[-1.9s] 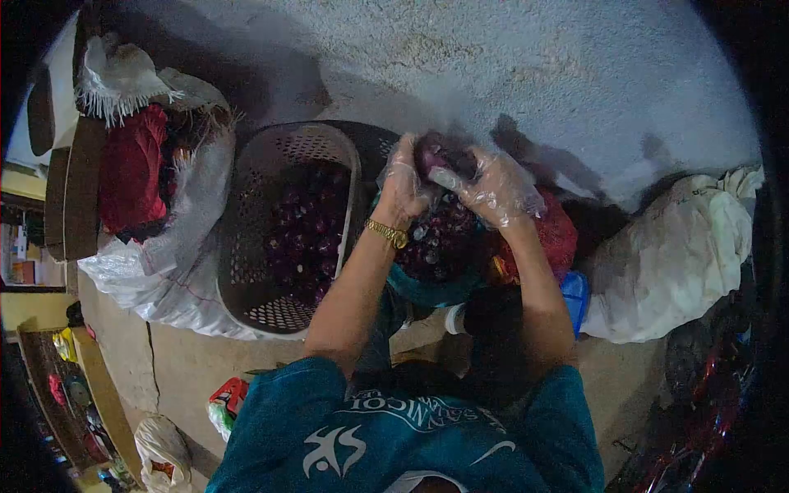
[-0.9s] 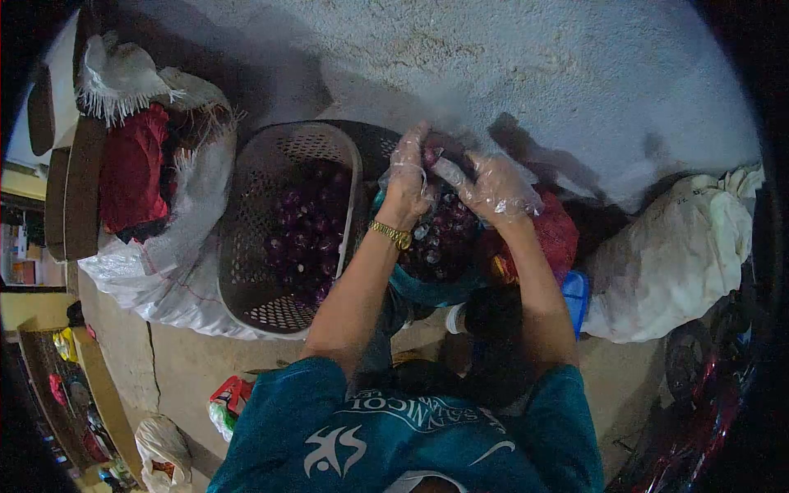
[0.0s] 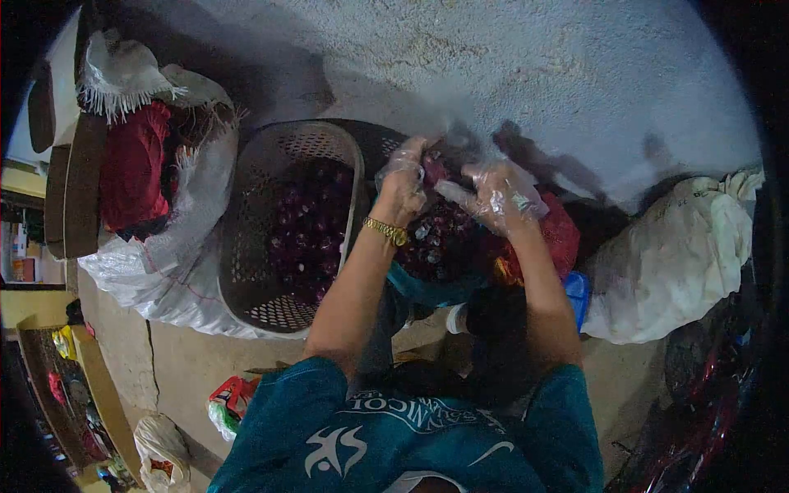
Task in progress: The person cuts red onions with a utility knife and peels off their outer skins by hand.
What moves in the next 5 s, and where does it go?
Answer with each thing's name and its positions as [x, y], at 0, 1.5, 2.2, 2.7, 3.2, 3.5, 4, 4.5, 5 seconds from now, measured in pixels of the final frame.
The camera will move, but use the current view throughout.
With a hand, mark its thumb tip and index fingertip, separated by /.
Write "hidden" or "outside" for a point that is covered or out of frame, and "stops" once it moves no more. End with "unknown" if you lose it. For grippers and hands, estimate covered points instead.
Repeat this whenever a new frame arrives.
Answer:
red onion: [435, 168] [411, 150] [390, 148] [430, 154] [440, 156] [440, 154] [441, 162] [405, 147] [403, 144]
left hand: [427, 138]/[440, 137] [394, 131]/[415, 125] [376, 133]/[396, 127] [412, 131]/[428, 130] [426, 129]/[441, 134] [424, 129]/[439, 134] [434, 137]/[446, 139] [390, 126]/[406, 119] [382, 125]/[400, 119]
right hand: [441, 190]/[469, 180] [448, 208]/[469, 184] [445, 194]/[460, 181] [437, 183]/[467, 159] [437, 180]/[460, 156] [441, 173]/[457, 163] [445, 174]/[469, 169] [445, 193]/[465, 191] [447, 198]/[471, 191]

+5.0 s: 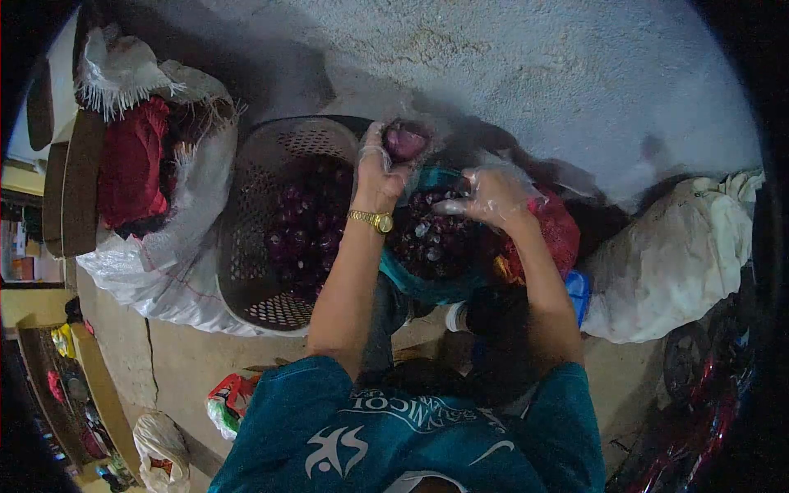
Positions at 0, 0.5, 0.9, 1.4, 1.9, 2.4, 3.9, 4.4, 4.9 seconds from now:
red onion: [404, 141] [401, 140] [392, 138] [394, 140] [404, 143] [409, 144] [441, 153] [444, 163] [426, 152]
red utility knife: hidden [498, 215] [482, 180] [475, 146] [472, 142] [476, 141] hidden hidden hidden
left hand: [383, 122]/[402, 115] [380, 125]/[395, 119] [371, 124]/[390, 114] [376, 121]/[393, 115] [385, 121]/[402, 116] [387, 122]/[405, 121] [430, 131]/[447, 131] [442, 142]/[452, 141] [415, 126]/[429, 123]
right hand: [449, 196]/[473, 189] [476, 172]/[470, 182] [481, 159]/[466, 149] [491, 151]/[473, 146] [478, 154]/[469, 158] [482, 149]/[471, 153] [445, 177]/[459, 159] [453, 179]/[476, 166] [439, 200]/[466, 179]

